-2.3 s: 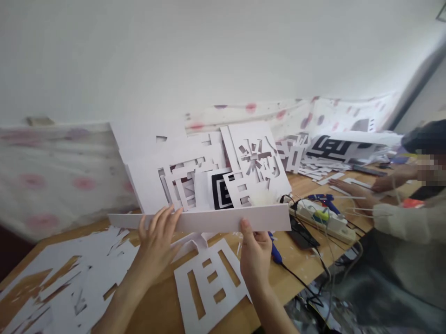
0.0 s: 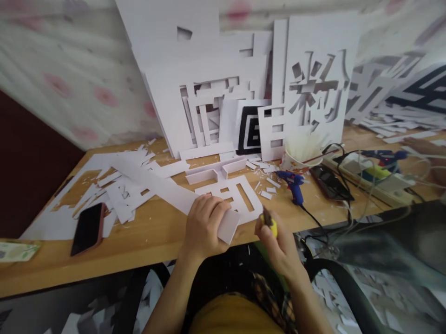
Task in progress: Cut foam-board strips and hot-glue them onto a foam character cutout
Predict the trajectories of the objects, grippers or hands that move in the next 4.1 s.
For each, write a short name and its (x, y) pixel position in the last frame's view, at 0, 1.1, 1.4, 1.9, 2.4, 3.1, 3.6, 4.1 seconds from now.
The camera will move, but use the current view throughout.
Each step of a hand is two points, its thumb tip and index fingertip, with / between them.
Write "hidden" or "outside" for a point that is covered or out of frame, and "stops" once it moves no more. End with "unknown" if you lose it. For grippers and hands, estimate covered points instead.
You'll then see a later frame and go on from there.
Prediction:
long white foam-board strip: (172, 193) (166, 222) (174, 207) (188, 198) (212, 211) (158, 203) (128, 202) (136, 202)
yellow utility knife: (270, 223) (248, 233) (270, 223) (281, 238) (312, 253) (290, 239) (288, 241) (253, 231)
left hand: (239, 225)/(231, 212) (244, 253)/(230, 249) (235, 226)/(238, 228) (242, 215)/(250, 207) (198, 205)/(214, 192) (160, 199)/(163, 201) (148, 197)/(148, 193) (163, 195)/(164, 195)
right hand: (261, 227)/(258, 232) (249, 263)/(243, 235) (267, 230)/(253, 228) (274, 236)/(256, 235) (289, 250)/(293, 258) (290, 220)/(287, 232) (284, 225)/(280, 234) (246, 230)/(243, 227)

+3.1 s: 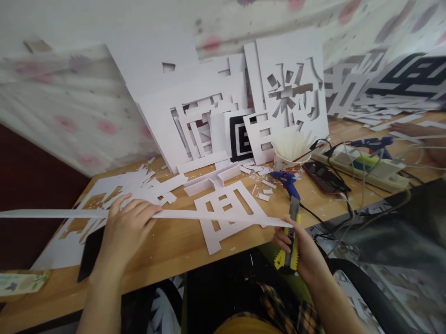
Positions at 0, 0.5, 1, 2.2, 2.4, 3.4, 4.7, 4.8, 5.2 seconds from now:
long white foam-board strip: (155, 214) (131, 219) (138, 218) (149, 209) (149, 209) (141, 214) (144, 208) stops
yellow utility knife: (290, 238) (289, 240) (254, 234) (242, 229) (237, 224) (232, 221) (234, 224) stops
left hand: (157, 211)/(160, 212) (150, 212)/(150, 208) (164, 209)/(165, 209) (154, 209)/(155, 208) (153, 209)/(154, 209) (146, 212)/(152, 207) (181, 195)/(184, 191) stops
right hand: (283, 216)/(283, 230) (279, 223)/(278, 233) (245, 233)/(243, 230) (239, 234)/(241, 225) (236, 231)/(238, 222) (231, 226)/(235, 221) (231, 229)/(234, 220) stops

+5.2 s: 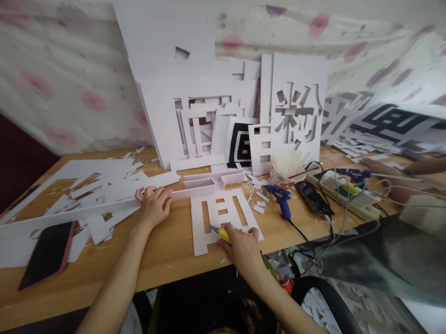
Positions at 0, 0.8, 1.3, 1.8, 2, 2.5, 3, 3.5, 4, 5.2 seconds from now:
long white foam-board strip: (123, 205) (123, 205) (113, 207) (113, 207) (112, 206) (111, 207) (112, 207) (112, 207) (112, 207) (100, 207)
yellow utility knife: (224, 235) (225, 236) (224, 236) (225, 237) (225, 237) (226, 237) (225, 236) (225, 236) (228, 233) (192, 222)
right hand: (219, 239)/(224, 229) (220, 240)/(224, 230) (220, 240)/(225, 230) (220, 240)/(224, 230) (220, 240)/(224, 231) (220, 240)/(224, 231) (220, 240)/(224, 231) (220, 240)/(224, 231) (221, 239)/(222, 231) (181, 206)/(184, 214)

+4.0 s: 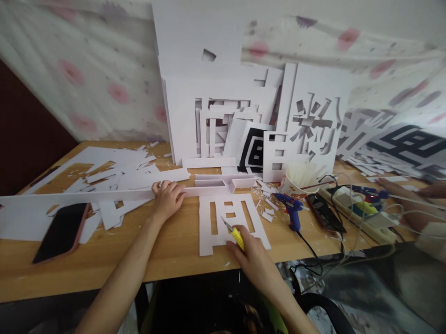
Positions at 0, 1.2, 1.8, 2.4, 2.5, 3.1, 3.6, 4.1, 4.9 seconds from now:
long white foam-board strip: (125, 196) (114, 194) (113, 194) (113, 194) (113, 194) (113, 194) (112, 195) (120, 195) (200, 137)
yellow utility knife: (236, 236) (201, 220) (200, 220) (201, 220) (201, 220) (202, 218) (225, 162) (264, 228) (331, 162)
left hand: (185, 191)/(185, 189) (185, 191)/(187, 188) (185, 192)/(187, 189) (184, 194)/(187, 190) (184, 194)/(187, 190) (184, 194)/(187, 189) (183, 195)/(187, 189) (185, 189)/(184, 193) (235, 128)/(220, 141)
right hand: (229, 241)/(230, 233) (192, 203)/(194, 211) (191, 203)/(193, 211) (189, 204)/(195, 211) (189, 204)/(195, 211) (191, 203)/(195, 211) (211, 145)/(215, 148) (253, 216)/(250, 215) (328, 134)/(311, 156)

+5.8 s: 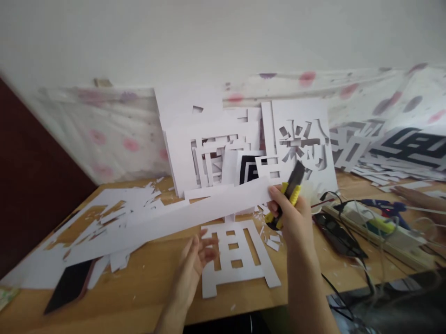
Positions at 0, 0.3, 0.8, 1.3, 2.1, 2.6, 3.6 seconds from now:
long white foam-board strip: (178, 219) (200, 220) (181, 177) (191, 221) (174, 254) (182, 247) (159, 219)
yellow utility knife: (286, 196) (320, 260) (265, 281) (254, 289) (245, 277) (243, 272) (245, 238)
white foam character cutout with raised edges: (233, 246) (233, 246) (233, 246) (233, 246) (233, 246) (231, 241) (230, 219)
left hand: (198, 234)/(209, 235) (198, 218)/(196, 204) (188, 223)/(191, 223) (157, 270)/(161, 278) (151, 273)/(139, 275) (149, 266)/(134, 271) (109, 265)/(107, 267)
right hand: (270, 184)/(272, 194) (292, 240)/(297, 244) (246, 274)/(246, 286) (238, 285)/(240, 297) (261, 280)/(248, 271) (255, 270)/(237, 263) (249, 241)/(244, 230)

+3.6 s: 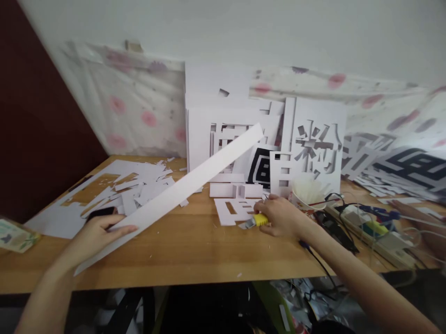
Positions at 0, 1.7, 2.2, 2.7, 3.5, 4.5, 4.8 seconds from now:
long white foam-board strip: (178, 193) (213, 202) (210, 206) (206, 212) (198, 214) (195, 211) (204, 210)
yellow utility knife: (258, 221) hidden hidden (225, 257) (202, 230) (186, 236) (184, 237)
white foam character cutout with raised edges: (242, 204) (230, 204) stops
left hand: (135, 225)/(129, 228) (189, 217)/(186, 218) (169, 235)/(168, 219) (165, 241)/(161, 230) (168, 237)/(160, 225) (151, 241)/(152, 226) (163, 244)/(159, 230)

